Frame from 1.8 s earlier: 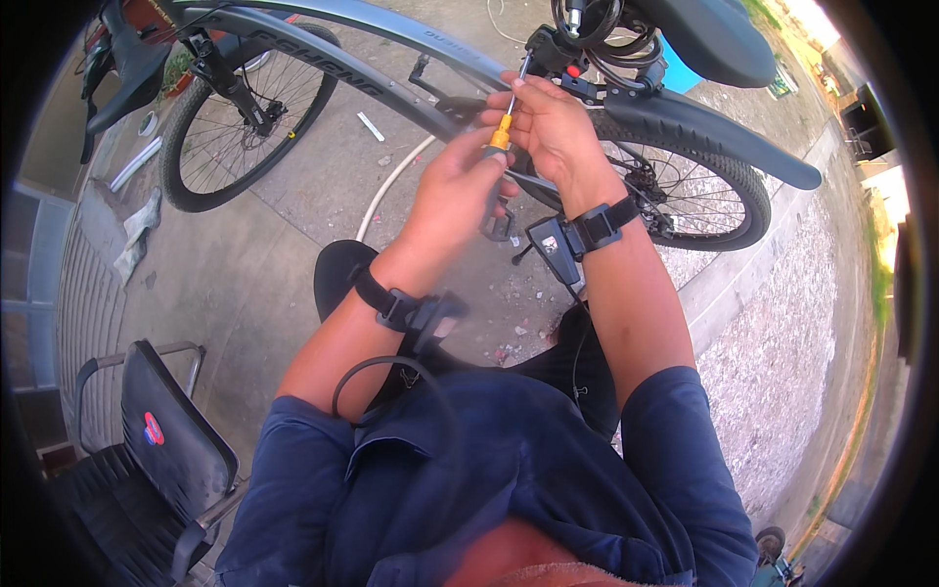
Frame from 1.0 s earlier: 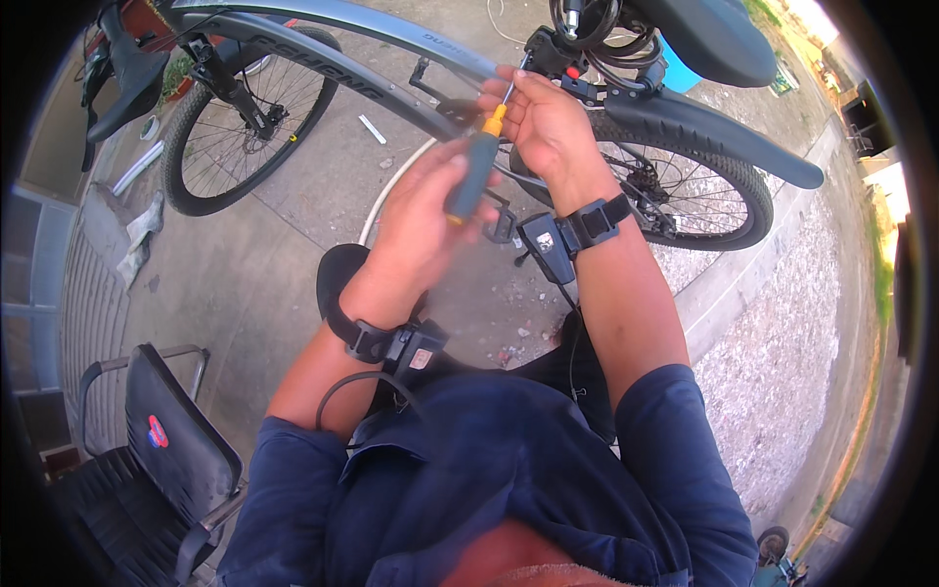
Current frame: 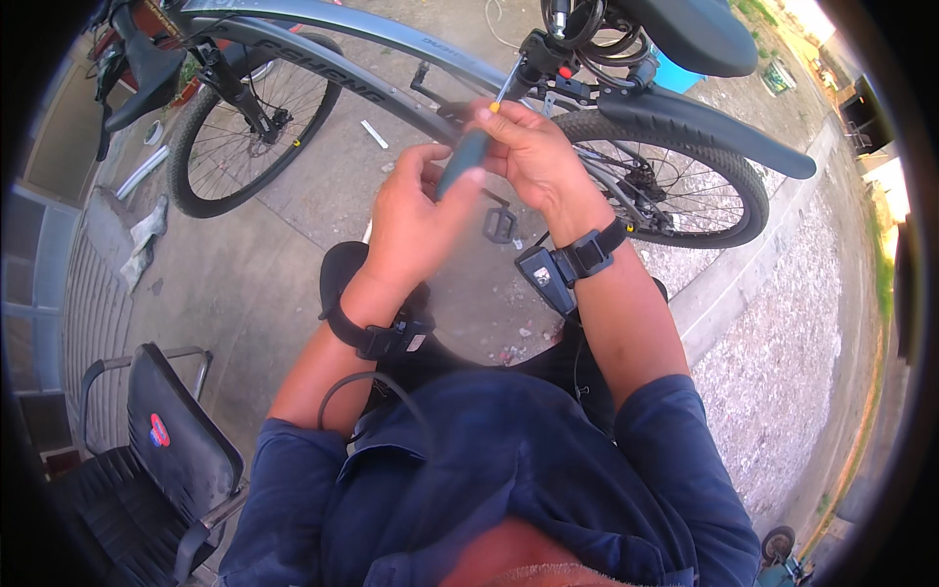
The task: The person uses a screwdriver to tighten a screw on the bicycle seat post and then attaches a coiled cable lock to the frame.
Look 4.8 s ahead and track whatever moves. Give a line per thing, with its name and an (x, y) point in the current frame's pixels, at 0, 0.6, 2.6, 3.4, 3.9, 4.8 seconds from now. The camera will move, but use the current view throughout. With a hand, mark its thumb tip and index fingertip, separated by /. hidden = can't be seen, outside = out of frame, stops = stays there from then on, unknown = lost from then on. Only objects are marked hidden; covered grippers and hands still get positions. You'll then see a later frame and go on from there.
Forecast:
left hand: (472, 174)/(446, 154) (460, 171)/(484, 182) (468, 170)/(462, 171) (470, 176)/(464, 169) (473, 183)/(448, 169) (451, 166)/(469, 178)

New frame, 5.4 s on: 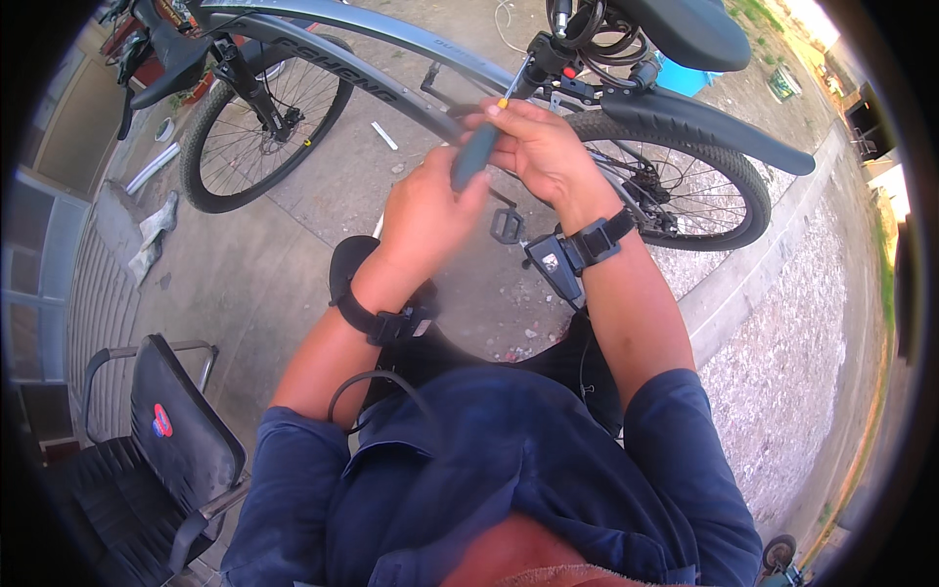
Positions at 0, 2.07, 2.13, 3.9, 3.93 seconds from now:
left hand: (482, 173)/(463, 163) (486, 168)/(484, 163) (494, 178)/(463, 156) (483, 175)/(488, 180) (482, 175)/(484, 178)

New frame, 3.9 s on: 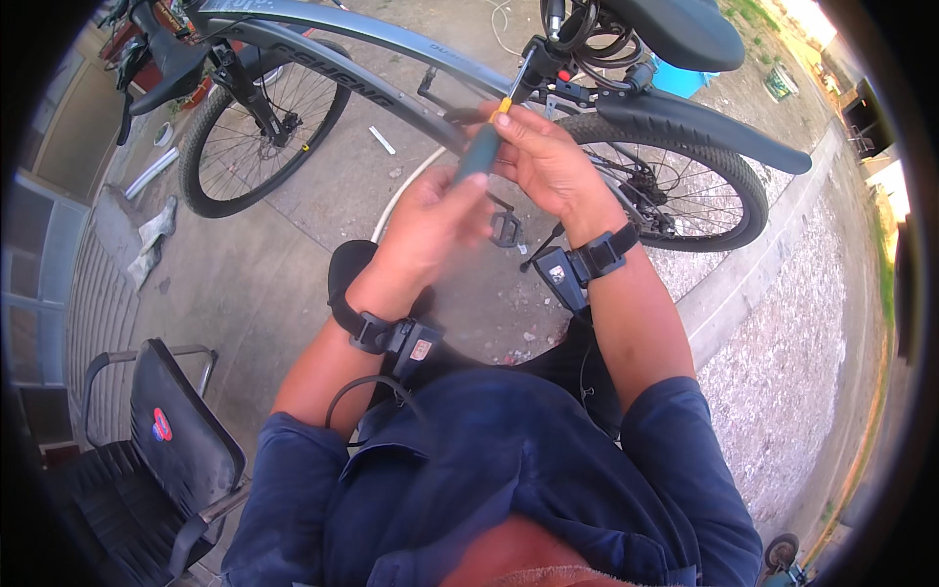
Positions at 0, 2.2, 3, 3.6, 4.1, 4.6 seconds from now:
right hand: (500, 120)/(480, 111) (495, 121)/(479, 111) (499, 119)/(485, 111) (502, 109)/(485, 108) (506, 101)/(487, 100) (501, 110)/(486, 111)

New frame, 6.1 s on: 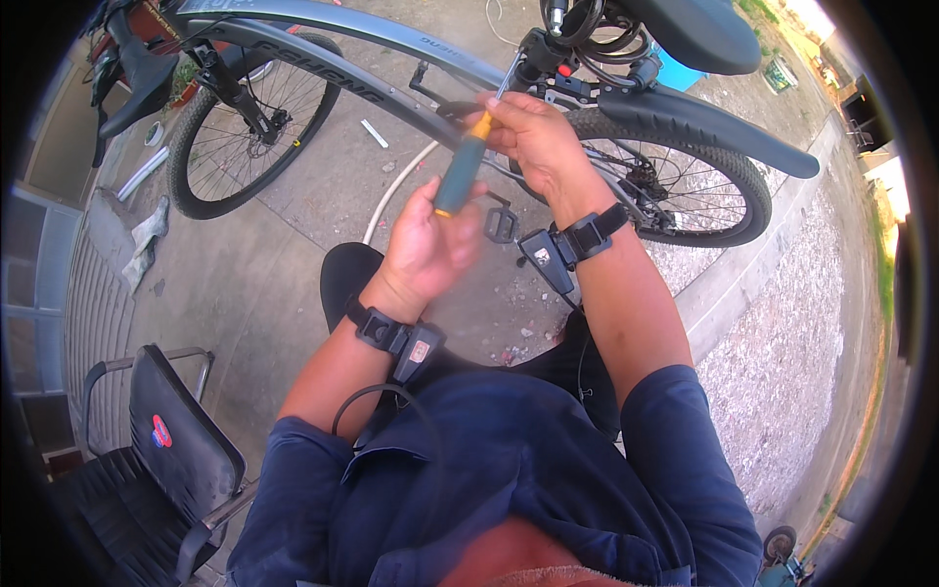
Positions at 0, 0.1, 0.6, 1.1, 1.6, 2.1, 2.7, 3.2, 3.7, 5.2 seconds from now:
left hand: (434, 180)/(484, 189) (434, 181)/(483, 190) (435, 183)/(484, 194) (456, 181)/(464, 185) (459, 184)/(462, 178) (459, 186)/(450, 169) (452, 175)/(473, 179) (449, 175)/(474, 180) (465, 183)/(484, 194) (487, 183)/(482, 164)
right hand: (490, 101)/(480, 103) (491, 102)/(480, 104) (490, 101)/(481, 106) (494, 98)/(479, 99) (497, 95)/(479, 97) (496, 94)/(478, 95) (500, 93)/(481, 96) (501, 92)/(483, 96) (511, 92)/(489, 94) (518, 87)/(497, 89)

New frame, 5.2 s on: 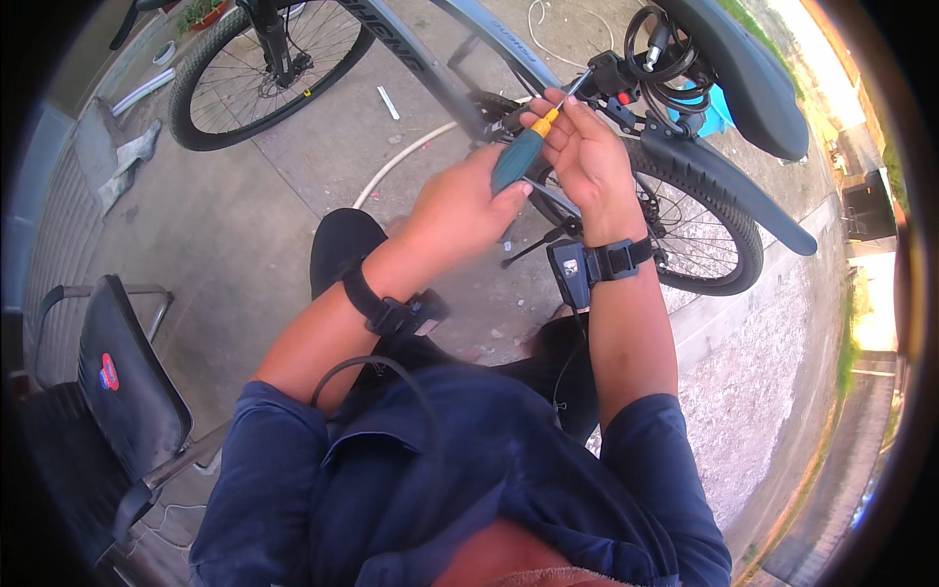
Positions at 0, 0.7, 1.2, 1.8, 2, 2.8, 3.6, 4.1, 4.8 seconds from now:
left hand: (524, 185)/(520, 163) (524, 174)/(518, 137) (523, 168)/(518, 133) (525, 155)/(532, 161) (535, 173)/(529, 144) (550, 174)/(547, 147) (540, 151)/(539, 134) (537, 157)/(527, 115) (542, 153)/(540, 147)
right hand: (573, 99)/(550, 95) (616, 90)/(619, 78) (607, 83)/(611, 73) (603, 84)/(606, 73) stops

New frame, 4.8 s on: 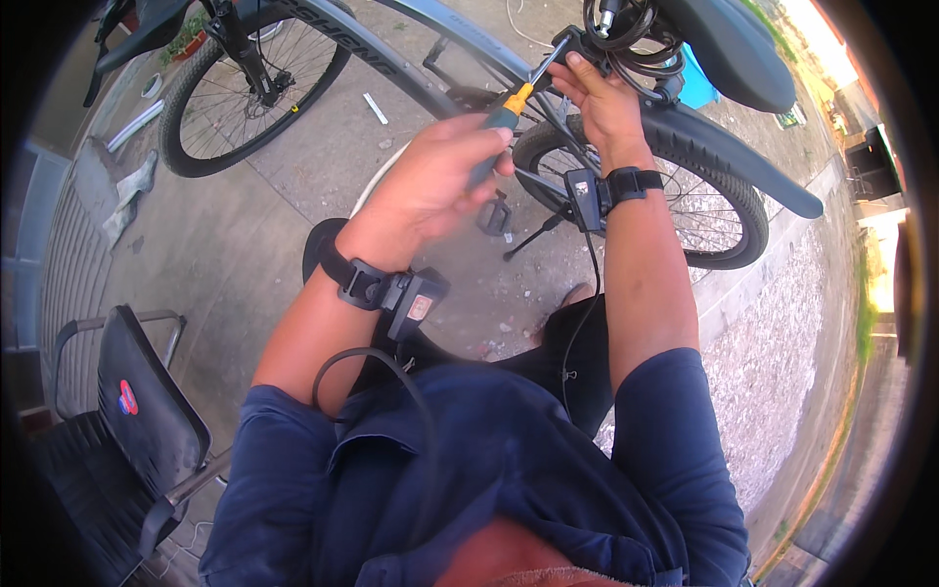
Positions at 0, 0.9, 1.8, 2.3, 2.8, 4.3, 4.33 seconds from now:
green and yellow screwdriver: (514, 106) (507, 103) (515, 109) (510, 117) (407, 141) (211, 227) (199, 244)
left hand: (510, 140)/(512, 134) (507, 137)/(492, 129) (515, 140)/(504, 121) (504, 154)/(493, 125) (409, 177)/(405, 151) (220, 255)/(214, 245) (209, 267)/(202, 258)
right hand: (571, 59)/(574, 50) (573, 59)/(575, 48) (572, 59)/(579, 49) (573, 61)/(578, 51) (585, 70)/(590, 59) (591, 115)/(588, 102) (590, 117)/(585, 105)

